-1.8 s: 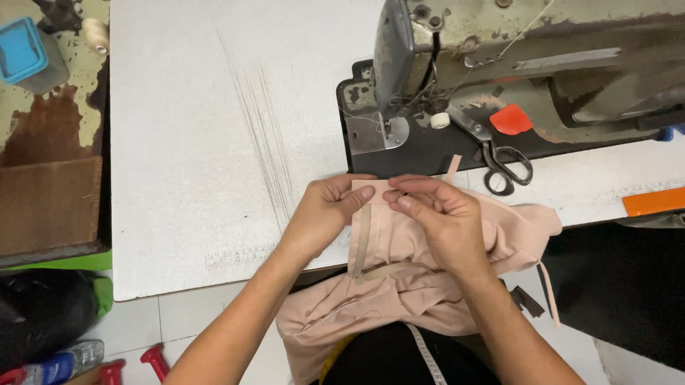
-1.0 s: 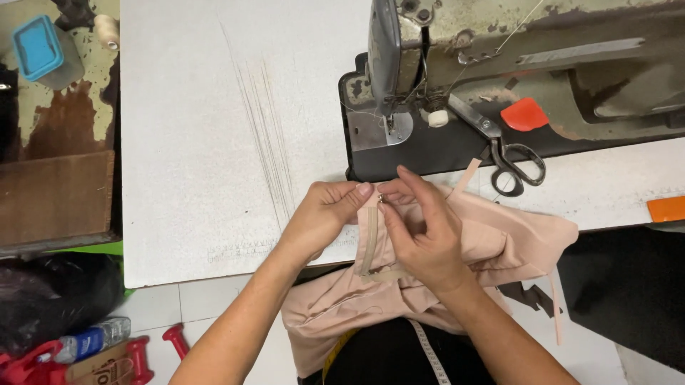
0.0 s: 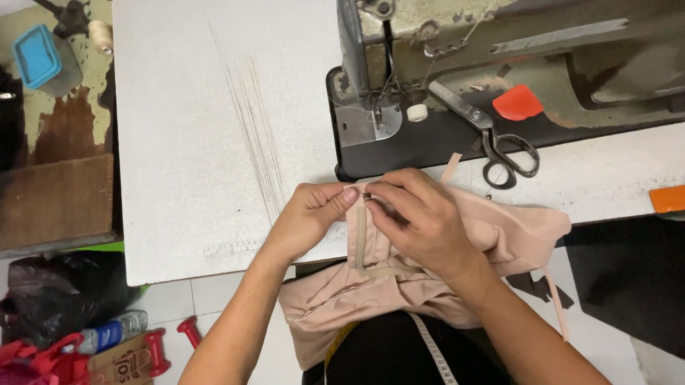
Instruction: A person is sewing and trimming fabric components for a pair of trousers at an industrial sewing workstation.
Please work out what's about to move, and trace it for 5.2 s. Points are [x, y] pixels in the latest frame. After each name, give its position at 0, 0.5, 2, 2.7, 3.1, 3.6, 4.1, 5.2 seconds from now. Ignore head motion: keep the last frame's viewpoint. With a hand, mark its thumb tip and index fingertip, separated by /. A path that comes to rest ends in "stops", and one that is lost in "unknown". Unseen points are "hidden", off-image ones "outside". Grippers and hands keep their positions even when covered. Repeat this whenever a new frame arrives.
pale pink trousers: [407, 262] [402, 257] [401, 261] [382, 253] [385, 254] [390, 255] [390, 260] [397, 267]
metal trouser hook: [367, 197] [360, 197] [362, 198] [353, 194] [353, 193] [354, 193] [356, 197] [358, 189]
left hand: [362, 189]/[376, 189] [353, 196]/[369, 200] [357, 193]/[376, 194] [337, 191]/[339, 220] [340, 192]/[346, 217] [346, 194]/[364, 205] [354, 195]/[370, 191] [357, 200]/[362, 186]
right hand: [368, 195]/[368, 188] [368, 198]/[360, 188] [362, 197]/[360, 192] [360, 194]/[356, 185] [358, 193]/[354, 185] [358, 194]/[355, 186] [355, 193]/[351, 191] [366, 195]/[369, 193]

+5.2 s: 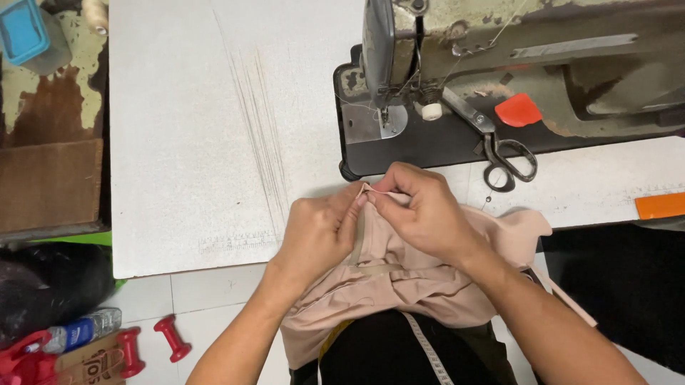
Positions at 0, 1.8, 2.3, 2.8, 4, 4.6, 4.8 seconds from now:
pale pink trousers: [398, 267] [366, 242] [211, 21] [232, 147] [259, 141] stops
left hand: [365, 199]/[369, 186] [247, 241]/[250, 234] outside [368, 172]/[359, 119] unknown
right hand: [374, 194]/[376, 193] [305, 267]/[312, 249] unknown

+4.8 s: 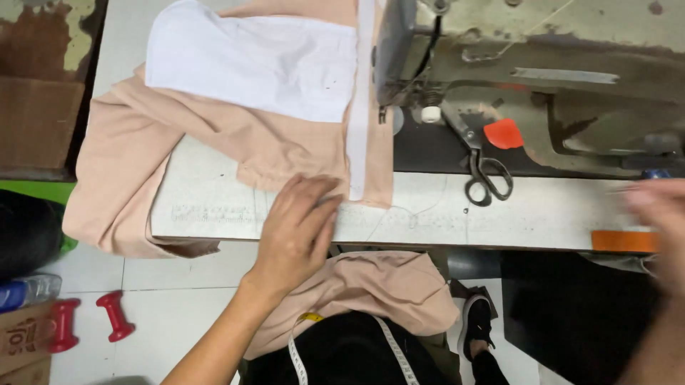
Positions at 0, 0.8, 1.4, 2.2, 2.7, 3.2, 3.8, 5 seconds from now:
long black metal strip: hidden hidden hidden outside outside [582, 298] [470, 224] [482, 212]
tailor's scissors: [476, 157] [476, 157] [476, 157] [476, 157] [476, 157] [476, 157] [476, 157] [489, 222]
left hand: [339, 215]/[344, 201] [340, 216]/[343, 198] [342, 217]/[352, 195] [338, 211]/[349, 193] [355, 212]/[362, 196] [361, 202]/[362, 195] [363, 209]/[360, 197] [351, 203]/[351, 198]

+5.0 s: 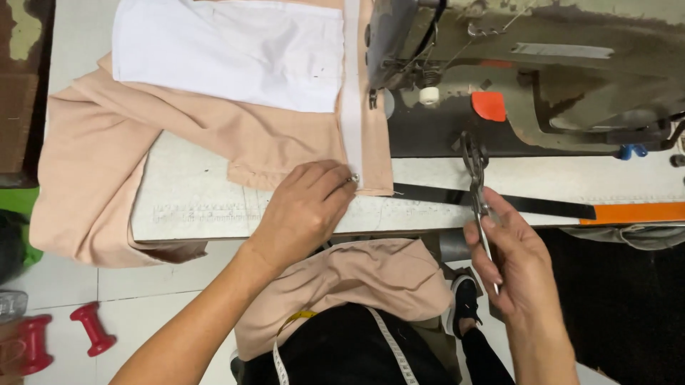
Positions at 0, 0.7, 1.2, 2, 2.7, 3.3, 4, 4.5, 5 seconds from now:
tailor's scissors: [478, 203] [386, 201] [377, 203] [398, 197] [370, 179] [384, 188] [380, 190] [389, 177] [396, 180]
left hand: [351, 192]/[351, 188] [344, 185]/[348, 183] [343, 185]/[347, 184] [341, 185]/[345, 181] [340, 187]/[341, 189] [342, 191]/[344, 191] [344, 185]/[340, 190] stops
right hand: [487, 222]/[481, 197] [392, 236]/[391, 201] [390, 237]/[385, 201] [395, 230]/[394, 205] [358, 190]/[370, 207] [374, 202]/[392, 202] [375, 202]/[390, 190] [370, 192]/[391, 190] [370, 191]/[396, 192]

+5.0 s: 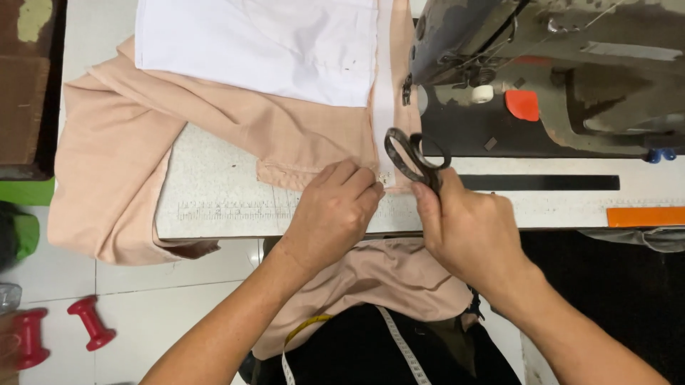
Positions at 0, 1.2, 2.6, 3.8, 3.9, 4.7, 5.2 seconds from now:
pale pink trousers: [236, 109] [306, 99] [292, 244] [320, 227] [302, 220] [292, 185] [276, 189]
metal trouser hook: hidden hidden [346, 115] [406, 108] [410, 111] [408, 116] [402, 159]
tailor's scissors: [430, 180] [501, 99] stops
left hand: [381, 184]/[374, 191] [346, 156]/[348, 157] [303, 95]/[309, 95] [61, 314]/[49, 294] outside [392, 147]/[393, 118] [385, 158]/[381, 144]
right hand: [409, 191]/[432, 193] [562, 190]/[547, 192] [334, 373]/[314, 320] [403, 282]/[397, 280] [387, 277]/[387, 285] [448, 173]/[395, 177] [390, 202]/[379, 196]

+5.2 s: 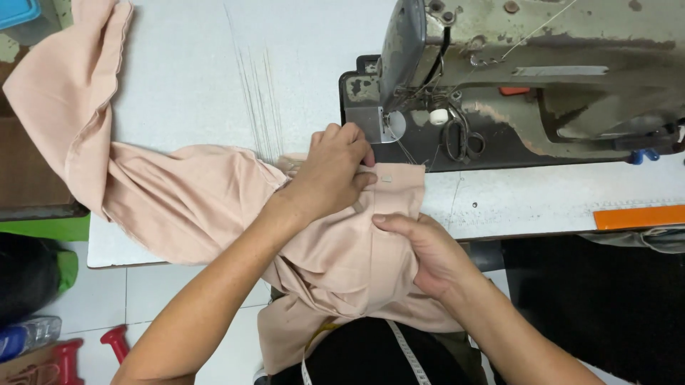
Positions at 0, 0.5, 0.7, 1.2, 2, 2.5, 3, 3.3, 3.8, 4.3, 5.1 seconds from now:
pale pink trousers: [273, 214] [273, 226] [275, 222] [271, 218] [275, 213] [283, 215] [287, 208] stops
metal trouser hook: [385, 180] [387, 169] [391, 172] [384, 174] [386, 162] [384, 166] hidden hidden hidden hidden hidden
left hand: [371, 180]/[366, 168] [367, 169]/[370, 168] [364, 165]/[366, 170] [383, 206]/[378, 174] [388, 200]/[381, 162] [372, 184]/[370, 152] [368, 155]/[369, 144] [369, 183]/[370, 174] [377, 171]/[371, 158] [385, 165]/[381, 164] [382, 162]/[377, 155]
right hand: [375, 219]/[368, 215] [369, 239]/[373, 230] [368, 265]/[371, 257] [427, 171]/[424, 163] [416, 131]/[428, 135] [392, 178]/[390, 156] [388, 156]/[389, 146] [398, 181]/[387, 173] [392, 177]/[388, 159] [395, 173]/[392, 162] [391, 155]/[392, 157]

